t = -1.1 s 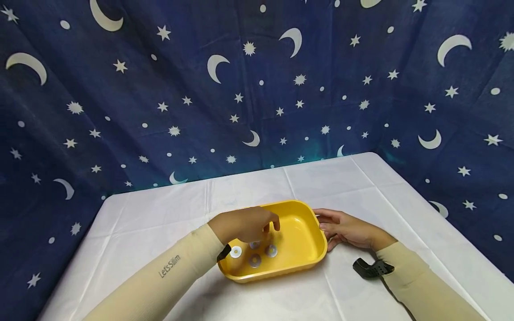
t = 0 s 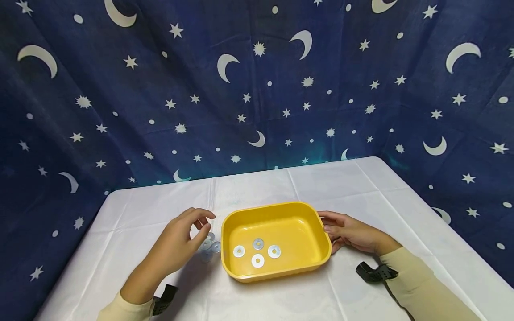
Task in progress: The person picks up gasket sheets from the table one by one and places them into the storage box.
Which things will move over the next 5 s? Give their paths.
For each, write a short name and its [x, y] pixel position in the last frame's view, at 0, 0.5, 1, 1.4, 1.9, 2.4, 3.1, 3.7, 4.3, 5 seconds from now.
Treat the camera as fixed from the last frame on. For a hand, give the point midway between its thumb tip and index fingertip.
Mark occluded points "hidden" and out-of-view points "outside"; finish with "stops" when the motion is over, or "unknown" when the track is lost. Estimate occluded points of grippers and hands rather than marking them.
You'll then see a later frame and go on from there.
silver metal washer: hidden hidden [205, 244] [206, 245] [205, 244] [204, 244] [205, 245] [206, 230] [230, 226] [254, 230]
left hand: [213, 224] [209, 243] [208, 249] [207, 248] [205, 249] [205, 247] [204, 245] [206, 232] [231, 229] [255, 232]

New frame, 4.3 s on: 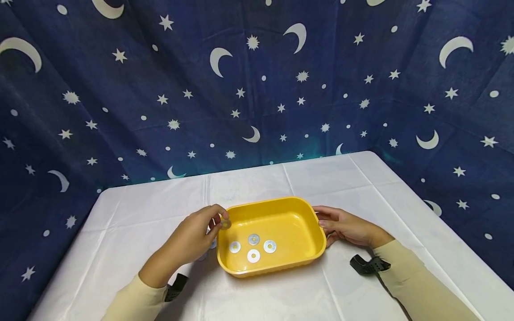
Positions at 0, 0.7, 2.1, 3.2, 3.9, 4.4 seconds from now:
silver metal washer: [225, 223] [249, 227] [262, 248] stops
left hand: [226, 226] [251, 228] [263, 247] [225, 211] [204, 218] [205, 226]

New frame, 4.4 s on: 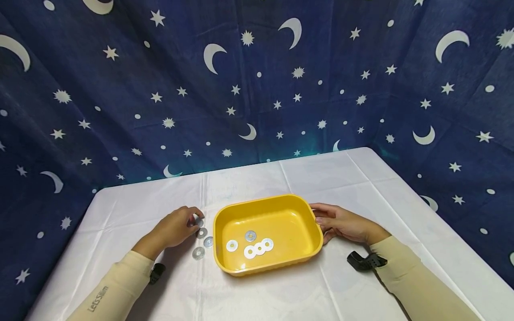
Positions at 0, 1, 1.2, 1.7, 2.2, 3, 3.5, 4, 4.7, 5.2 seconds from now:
silver metal washer: [198, 223] [198, 224] [198, 224] [197, 226] [206, 220] [234, 219] [249, 224] [254, 228] [259, 234] [258, 236]
left hand: [201, 225] [198, 227] [198, 228] [195, 226] [206, 221] [235, 222] [252, 223] [257, 229] [261, 234] [262, 231]

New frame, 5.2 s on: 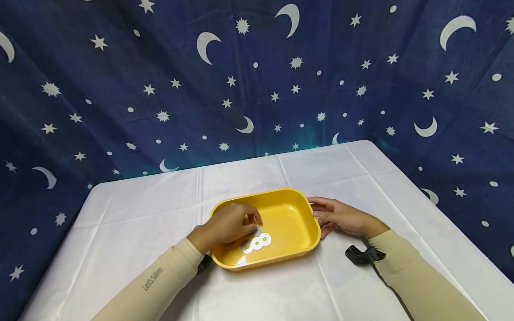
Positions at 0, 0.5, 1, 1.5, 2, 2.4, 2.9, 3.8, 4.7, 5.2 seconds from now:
silver metal washer: [195, 249] [195, 249] [195, 249] [195, 249] [193, 248] [192, 248] [191, 247] [191, 246] [189, 232] [194, 217]
left hand: [259, 227] [244, 212] [220, 212] [210, 220] [206, 236] [204, 241] [201, 248] [194, 251] [192, 235] [197, 222]

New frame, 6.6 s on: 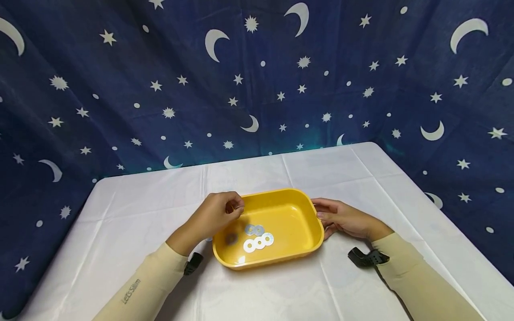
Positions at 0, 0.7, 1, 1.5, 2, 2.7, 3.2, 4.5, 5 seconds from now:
silver metal washer: [239, 208] [248, 217] [251, 221] [251, 223] stops
left hand: [245, 212] [253, 216] [254, 221] [254, 224] [254, 224] [252, 222] [254, 216] [202, 218] [203, 230]

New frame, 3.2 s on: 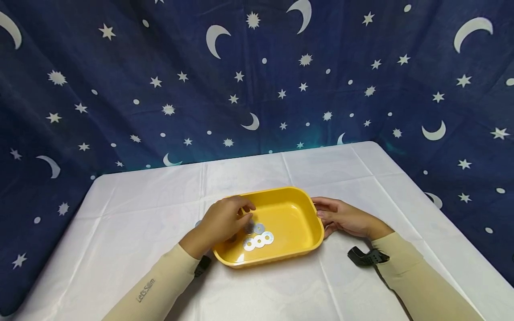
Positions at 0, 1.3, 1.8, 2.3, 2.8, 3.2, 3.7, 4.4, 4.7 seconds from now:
silver metal washer: [199, 225] [199, 225] [201, 225] [200, 225] [200, 225] [200, 226] [198, 215] [204, 206] [211, 204]
left hand: [254, 215] [202, 217] [203, 228] [202, 227] [201, 228] [200, 225] [199, 215] [206, 205] [213, 205]

